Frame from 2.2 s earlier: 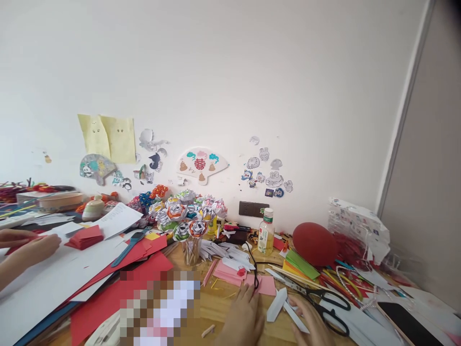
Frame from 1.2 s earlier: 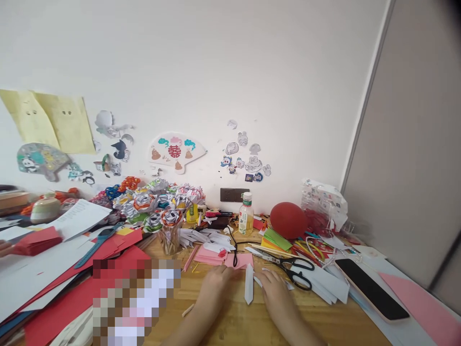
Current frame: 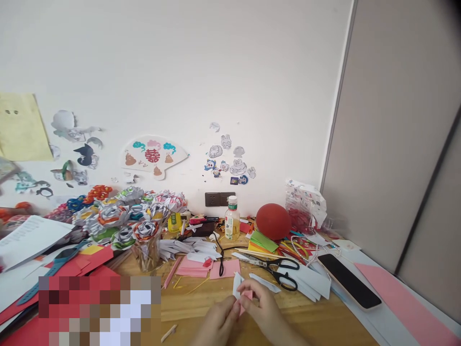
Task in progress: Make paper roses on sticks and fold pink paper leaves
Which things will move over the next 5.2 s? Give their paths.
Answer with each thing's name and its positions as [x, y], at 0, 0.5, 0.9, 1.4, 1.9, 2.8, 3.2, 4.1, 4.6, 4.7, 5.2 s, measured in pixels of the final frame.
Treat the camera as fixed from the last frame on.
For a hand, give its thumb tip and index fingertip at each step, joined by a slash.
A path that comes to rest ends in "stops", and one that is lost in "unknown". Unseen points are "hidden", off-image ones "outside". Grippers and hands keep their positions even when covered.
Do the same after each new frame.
narrow folded pink paper strip: [243, 303] [244, 298] [242, 292] [248, 277] [273, 265] [280, 270] stops
small pink paper rectangle: [225, 269] [225, 269] [225, 269] [225, 269] [225, 269] [221, 268] [229, 282] [236, 301] [236, 301] [236, 301] [240, 299]
folded white paper strip: [237, 285] [237, 285] [237, 285] [237, 285] [237, 285] [248, 268] [247, 266] [249, 272] stops
folded white paper strip: [247, 282] [250, 279] [250, 279] [250, 279] [250, 279] [253, 260] [252, 260] [255, 270] stops
folded white paper strip: [264, 283] [264, 283] [264, 283] [264, 283] [264, 283] [241, 255] stops
right hand: [238, 294]/[236, 297] [233, 301]/[235, 305] [247, 286]/[246, 302] [261, 276]/[262, 287] [266, 276]/[257, 275] [258, 281]/[248, 280] [252, 289]/[242, 282] [250, 296]/[243, 299] [248, 298]/[243, 298] [247, 299]/[244, 300] [247, 297]/[247, 299]

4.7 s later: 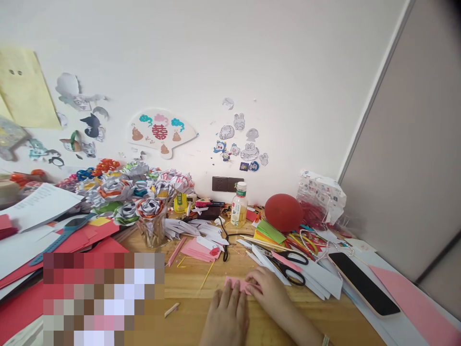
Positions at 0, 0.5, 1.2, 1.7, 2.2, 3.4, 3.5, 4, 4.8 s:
small pink paper rectangle: [238, 286] [244, 286] [243, 284] [245, 287] [245, 284] [241, 283] [240, 282] [244, 291] [241, 304]
left hand: [238, 315]/[247, 293] [238, 318]/[246, 290] [239, 318]/[246, 290] [231, 313]/[236, 286] [225, 294]/[233, 273] [234, 301]/[225, 270] [229, 291]/[228, 267] [231, 290]/[242, 281] [242, 290]/[234, 298]
right hand: [250, 285]/[246, 286] [250, 284]/[250, 285] [250, 284]/[249, 285] [262, 294]/[259, 284] [261, 294]/[258, 282] [256, 292]/[251, 284] [253, 293]/[249, 285] [251, 290]/[244, 286] [254, 299]/[244, 302]

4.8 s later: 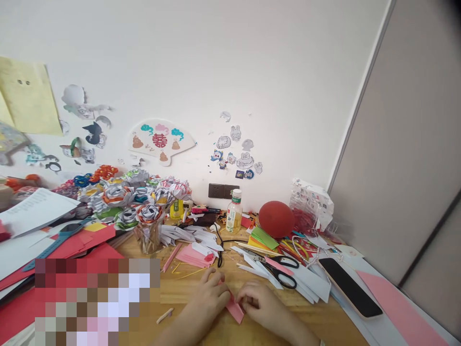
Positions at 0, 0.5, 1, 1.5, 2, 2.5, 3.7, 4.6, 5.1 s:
small pink paper rectangle: [234, 308] [233, 297] [233, 294] [233, 293] [233, 292] [233, 289] [232, 289] [234, 294] [235, 306]
left hand: [235, 296]/[227, 304] [229, 296]/[226, 305] [230, 310]/[228, 321] [230, 309]/[226, 311] [228, 306]/[228, 309] [231, 302]/[229, 303] [229, 304]/[225, 295] [220, 304]/[227, 307] [230, 311]/[234, 313]
right hand: [247, 305]/[237, 308] [240, 306]/[233, 313] [242, 314]/[236, 318] [239, 310]/[237, 305] [238, 306]/[240, 306] [238, 301]/[240, 304] [236, 310]/[239, 294] [237, 292]/[240, 302] [240, 300]/[235, 303]

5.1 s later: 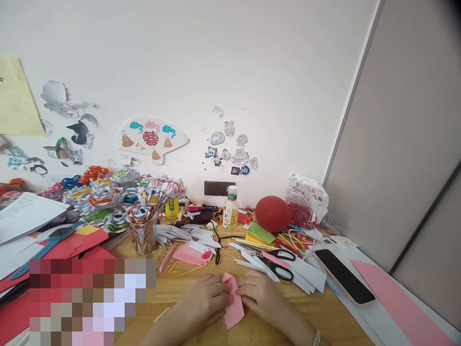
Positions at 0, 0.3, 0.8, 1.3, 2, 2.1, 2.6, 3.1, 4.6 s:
small pink paper rectangle: [233, 301] [231, 286] [228, 287] [229, 285] [228, 282] [228, 283] [229, 282] [229, 284] [232, 284]
left hand: [228, 306]/[232, 308] [227, 302]/[225, 310] [223, 303]/[221, 310] [227, 293]/[220, 299] [226, 293]/[223, 294] [225, 291]/[223, 294] [226, 290]/[224, 292] [224, 291]/[222, 284] [221, 285]/[220, 294]
right hand: [237, 296]/[232, 299] [239, 289]/[232, 284] [235, 306]/[233, 304] [232, 295]/[234, 295] [229, 295]/[234, 292] [229, 295]/[234, 292] [228, 300]/[233, 293] [242, 287]/[238, 288] [244, 288]/[242, 290]

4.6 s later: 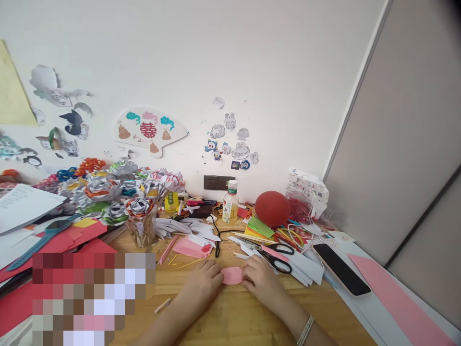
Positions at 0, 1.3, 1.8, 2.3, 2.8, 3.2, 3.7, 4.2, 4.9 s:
small pink paper rectangle: [231, 276] [230, 273] [232, 269] [228, 273] [229, 273] [228, 270] [229, 294] [227, 281] [231, 278]
left hand: [221, 277]/[219, 285] [218, 274]/[219, 280] [221, 282]/[228, 279] [228, 303]/[225, 277] [224, 311]/[220, 286] [221, 286]/[219, 268] [226, 302]/[232, 266] [214, 273]/[213, 279] [216, 279]/[217, 285]
right hand: [243, 280]/[241, 282] [241, 271]/[243, 277] [240, 270]/[243, 276] [242, 270]/[243, 271] [246, 272]/[243, 272] [246, 278]/[237, 281] [241, 274]/[230, 273] [240, 279]/[242, 284] [241, 279]/[238, 286]

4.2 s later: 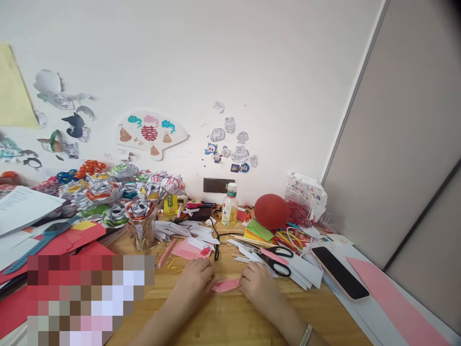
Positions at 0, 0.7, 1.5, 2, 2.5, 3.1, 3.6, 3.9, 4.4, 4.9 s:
left hand: [213, 276]/[212, 282] [215, 282]/[216, 289] [218, 282]/[220, 289] [217, 278]/[218, 281] [229, 290]/[232, 284] [212, 293]/[221, 288] [211, 295]/[220, 290] [211, 296]/[219, 290] [217, 284]/[219, 292] [221, 279]/[220, 289]
right hand: [239, 282]/[242, 288] [240, 283]/[238, 289] [241, 282]/[241, 286] [241, 278]/[241, 284] [240, 278]/[242, 283] [242, 280]/[242, 282] [244, 280]/[242, 280] [244, 280]/[243, 279] [233, 287]/[233, 285] [234, 279]/[234, 283]

